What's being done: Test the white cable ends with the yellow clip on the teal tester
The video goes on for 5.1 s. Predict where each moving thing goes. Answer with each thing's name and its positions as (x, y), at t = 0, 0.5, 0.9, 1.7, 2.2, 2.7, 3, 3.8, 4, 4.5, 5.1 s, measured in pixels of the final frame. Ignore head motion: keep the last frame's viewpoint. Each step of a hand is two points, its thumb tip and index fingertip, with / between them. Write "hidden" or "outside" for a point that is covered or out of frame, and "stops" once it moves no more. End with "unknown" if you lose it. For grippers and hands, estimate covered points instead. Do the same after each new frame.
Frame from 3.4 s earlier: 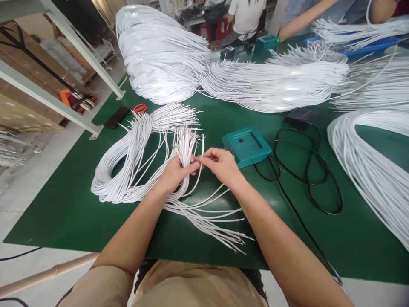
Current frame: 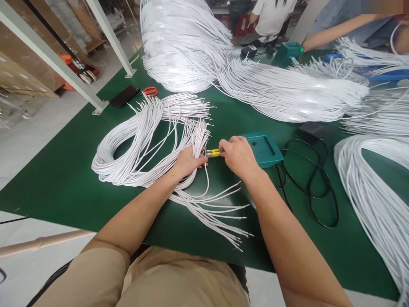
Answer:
looped bundle of white cables: (141, 138) (143, 138) (148, 138) (153, 136) (155, 136) (151, 136) (153, 136) (149, 137) (145, 137) stops
single white cable: (208, 177) (207, 178) (206, 167) hidden hidden hidden hidden hidden hidden hidden hidden
single white cable: hidden hidden hidden (212, 164) (212, 178) (208, 178) (209, 181) (207, 179) stops
left hand: (207, 160)/(206, 151) (207, 160)/(205, 150) (207, 154)/(205, 145) (214, 171)/(209, 167) (218, 169)/(204, 164) (217, 161)/(203, 158) (221, 166)/(213, 163) (213, 160)/(215, 148) (211, 159)/(210, 148) (210, 160)/(207, 150) (210, 161)/(206, 151)
right hand: (224, 150)/(221, 152) (237, 144)/(241, 130) (198, 186)/(200, 190) (217, 153)/(217, 156) (215, 152)/(217, 154) (217, 151)/(217, 158) (222, 145)/(218, 154) (217, 153)/(213, 158) (217, 152)/(215, 153) (225, 151)/(222, 151) (237, 142)/(242, 129)

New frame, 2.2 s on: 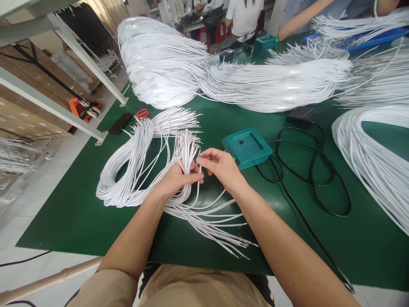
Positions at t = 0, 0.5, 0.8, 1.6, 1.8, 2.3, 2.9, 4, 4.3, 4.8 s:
left hand: (204, 175)/(192, 172) (201, 167)/(190, 166) (206, 171)/(200, 170) (199, 167)/(201, 155) (198, 166)/(198, 155) (200, 167)/(197, 157) (200, 167)/(197, 158) (199, 167)/(200, 161) (195, 160)/(193, 161) (198, 163)/(189, 161)
right hand: (196, 160)/(200, 160) (198, 158)/(201, 164) (202, 151)/(201, 160) (202, 159)/(201, 164) (204, 158)/(204, 159) (214, 154)/(212, 156) (222, 144)/(225, 131) (200, 156)/(201, 161) (193, 165)/(195, 170) (195, 158)/(195, 158)

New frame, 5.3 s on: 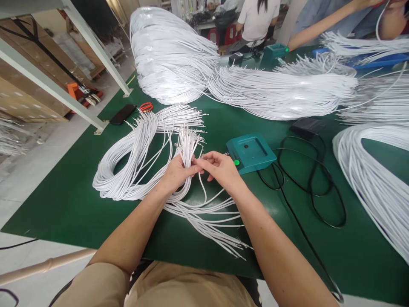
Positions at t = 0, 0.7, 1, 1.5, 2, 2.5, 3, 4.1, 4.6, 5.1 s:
left hand: (204, 167)/(194, 161) (206, 168)/(199, 169) (204, 168)/(195, 166) (203, 165)/(192, 164) (203, 166)/(193, 164) (203, 167)/(197, 167) (203, 166)/(194, 162) (201, 170)/(207, 156) (200, 167)/(202, 156) (201, 165)/(198, 156)
right hand: (199, 158)/(202, 163) (207, 150)/(203, 160) (205, 153)/(205, 164) (202, 156)/(200, 159) (205, 163)/(205, 167) (201, 155)/(203, 161) (208, 161)/(205, 162) (203, 156)/(199, 163) (204, 161)/(202, 167) (216, 158)/(213, 159)

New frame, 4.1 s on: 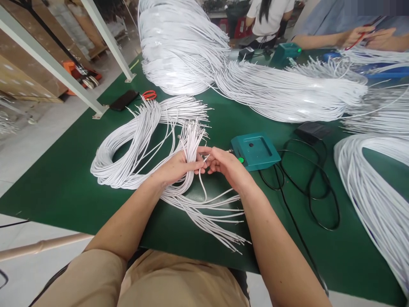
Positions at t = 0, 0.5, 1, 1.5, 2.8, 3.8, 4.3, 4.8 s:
single white cable: hidden hidden hidden hidden (205, 160) (205, 182) stops
left hand: (206, 164)/(213, 151) (205, 162)/(206, 151) (204, 160)/(202, 150) (206, 162)/(203, 152) (208, 168)/(203, 159) (212, 165)/(201, 164) (210, 166)/(198, 163) (209, 165)/(206, 158)
right hand: (210, 150)/(204, 157) (209, 156)/(206, 161) (220, 154)/(216, 154) (220, 153)/(217, 153) (214, 155)/(213, 159) (212, 153)/(216, 162) (213, 151)/(209, 160) (210, 158)/(208, 158)

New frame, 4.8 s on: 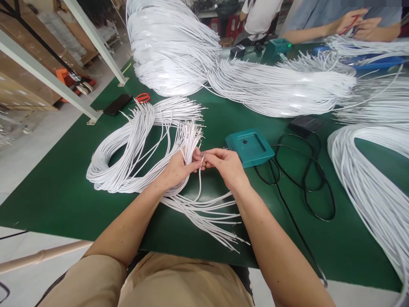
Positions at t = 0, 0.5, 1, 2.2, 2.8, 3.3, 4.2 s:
left hand: (204, 163)/(200, 157) (204, 162)/(205, 153) (202, 160)/(201, 149) (200, 160)/(197, 150) (200, 158)/(199, 151) (200, 154)/(199, 152) (204, 163)/(198, 156)
right hand: (204, 156)/(202, 157) (204, 154)/(203, 158) (217, 152)/(214, 153) (220, 146)/(218, 139) (199, 173)/(201, 182) (201, 157)/(204, 161) (202, 155)/(202, 158)

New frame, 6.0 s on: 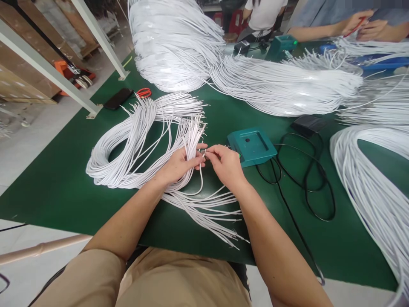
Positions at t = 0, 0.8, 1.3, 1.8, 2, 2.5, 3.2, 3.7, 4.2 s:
left hand: (205, 158)/(206, 149) (202, 155)/(200, 146) (202, 157)/(200, 150) (201, 156)/(197, 149) (201, 155)/(198, 146) (199, 152)/(200, 147) (201, 151)/(191, 150) (206, 157)/(196, 153) (206, 158)/(197, 154)
right hand: (208, 152)/(205, 157) (219, 150)/(215, 151) (218, 149)/(215, 150) (229, 141)/(234, 126) (210, 153)/(208, 151) (199, 175)/(201, 185) (201, 153)/(202, 157) (207, 150)/(206, 156) (205, 146)/(209, 147)

